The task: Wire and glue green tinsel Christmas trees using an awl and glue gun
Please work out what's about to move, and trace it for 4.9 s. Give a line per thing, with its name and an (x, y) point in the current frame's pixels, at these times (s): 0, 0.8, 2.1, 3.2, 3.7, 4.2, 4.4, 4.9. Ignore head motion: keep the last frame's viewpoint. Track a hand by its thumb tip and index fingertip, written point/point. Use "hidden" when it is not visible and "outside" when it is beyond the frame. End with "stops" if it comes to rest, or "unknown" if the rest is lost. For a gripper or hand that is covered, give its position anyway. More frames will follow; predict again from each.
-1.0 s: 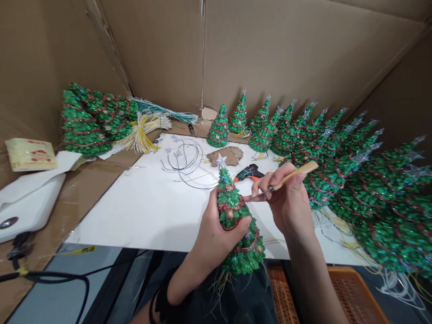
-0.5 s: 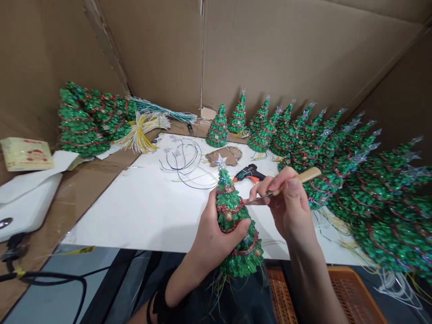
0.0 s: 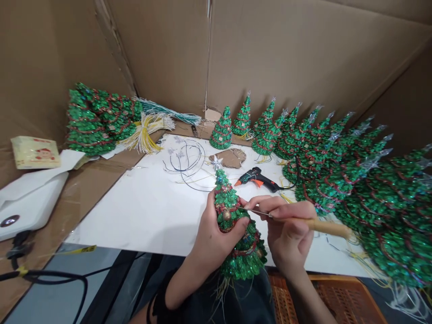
green Christmas tree with star and wires: (235, 229) (236, 229) (237, 231) hidden (232, 226) (242, 227) (248, 228) (258, 223)
wooden-handled awl: (307, 223) hidden (313, 287) (234, 278) (268, 269) (281, 229) (285, 216) (290, 228)

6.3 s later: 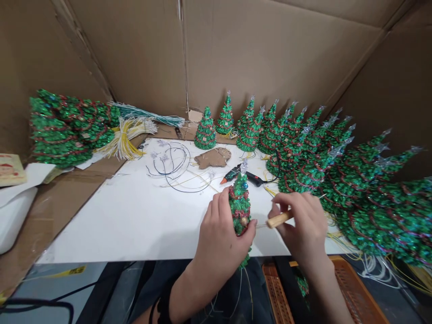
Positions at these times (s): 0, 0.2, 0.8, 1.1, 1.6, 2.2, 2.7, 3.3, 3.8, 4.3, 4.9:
green Christmas tree with star and wires: (241, 216) (236, 216) (223, 217) (223, 218) (223, 219) (223, 218) (223, 218) (221, 217) stops
wooden-handled awl: (287, 215) (295, 218) (300, 215) (300, 253) (283, 241) (288, 208) (286, 214) (270, 242) (284, 222) (285, 219) (265, 250)
left hand: (248, 218)/(233, 188) (243, 214)/(227, 184) (233, 209)/(213, 183) (233, 209)/(214, 184) (234, 212)/(216, 184) (234, 213)/(217, 183) (233, 213)/(218, 184) (230, 209)/(215, 183) (234, 210)/(219, 184) (234, 213)/(218, 184) (230, 210)/(213, 184)
right hand: (274, 204)/(270, 208) (281, 206)/(279, 214) (286, 195)/(273, 190) (293, 230)/(263, 225) (264, 215)/(255, 243) (256, 186)/(262, 223) (259, 192)/(264, 225) (256, 218)/(251, 245) (257, 199)/(255, 232) (251, 198)/(253, 230) (238, 222)/(237, 245)

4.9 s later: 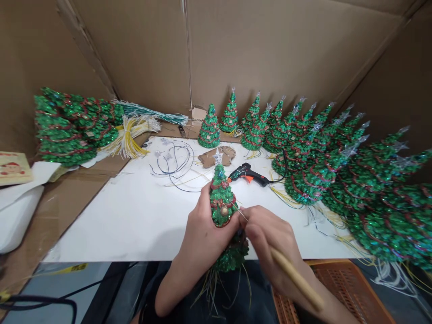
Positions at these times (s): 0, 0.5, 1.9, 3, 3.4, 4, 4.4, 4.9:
wooden-handled awl: (277, 257) (296, 219) (287, 217) (275, 258) (262, 269) (272, 258) (287, 237) (292, 236)
right hand: (246, 225)/(245, 250) (254, 197)/(254, 233) (262, 201)/(268, 228) (246, 232)/(245, 252) (235, 236)/(234, 249) (251, 231)/(246, 250) (255, 213)/(258, 241) (257, 208)/(251, 237)

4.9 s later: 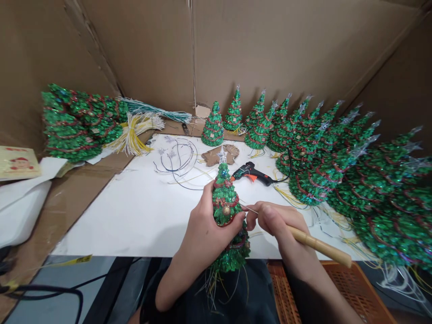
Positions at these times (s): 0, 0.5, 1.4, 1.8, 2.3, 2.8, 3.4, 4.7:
green Christmas tree with star and wires: (227, 219) (228, 219) (227, 218) (228, 218) (229, 219) (214, 216) (212, 220) (220, 218)
wooden-handled awl: (298, 236) (300, 237) (277, 262) (293, 252) (287, 248) (258, 180) (261, 174) (273, 174)
black and orange glue gun: (250, 170) (250, 170) (250, 170) (250, 170) (250, 170) (246, 170) (249, 167) (258, 157)
left hand: (241, 211)/(224, 183) (242, 212)/(224, 184) (241, 213)/(222, 184) (240, 211)/(221, 183) (242, 209)/(222, 182) (223, 195)/(212, 180) (212, 194)/(208, 182) (222, 193)/(218, 176)
right hand: (262, 207)/(256, 236) (263, 208)/(259, 239) (244, 226)/(247, 249) (256, 220)/(253, 244) (249, 217)/(260, 245) (257, 175)/(254, 168) (251, 173)/(253, 177) (258, 167)/(258, 162)

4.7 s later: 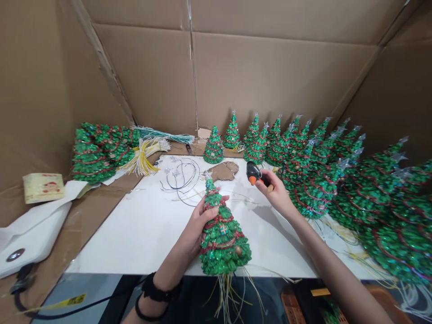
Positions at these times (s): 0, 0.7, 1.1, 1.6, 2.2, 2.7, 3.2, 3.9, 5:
green Christmas tree with star and wires: (221, 232) (237, 235) (238, 235) stops
black and orange glue gun: (255, 173) (265, 176) (263, 177) (268, 178) stops
left hand: (222, 208)/(220, 192) (237, 214)/(221, 191) (238, 216)/(220, 191) (242, 218)/(222, 191) stops
right hand: (255, 182)/(256, 177) (262, 185)/(269, 176) (260, 185)/(267, 179) (267, 184)/(271, 179) (268, 185)/(271, 178) (269, 184)/(273, 182) (268, 184)/(271, 182) stops

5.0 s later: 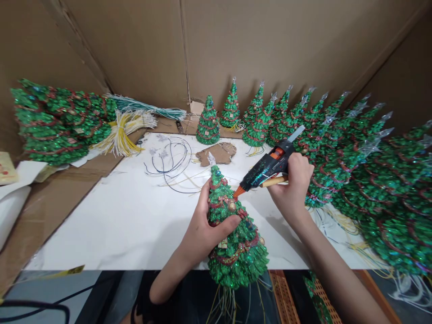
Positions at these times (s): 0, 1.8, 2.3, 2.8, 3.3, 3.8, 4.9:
green Christmas tree with star and wires: (234, 234) hidden (205, 226) (217, 242) (218, 243) (219, 241) (229, 233)
wooden-handled awl: (279, 180) (265, 268) (244, 259) (249, 270) (248, 272) (263, 256) (305, 256)
black and orange glue gun: (271, 164) (251, 171) stops
right hand: (270, 172)/(274, 165) (248, 245)/(240, 246) (236, 251)/(223, 247) (243, 254)/(239, 268) (246, 258)/(241, 267) (252, 262)/(257, 273) (288, 263)/(304, 276)

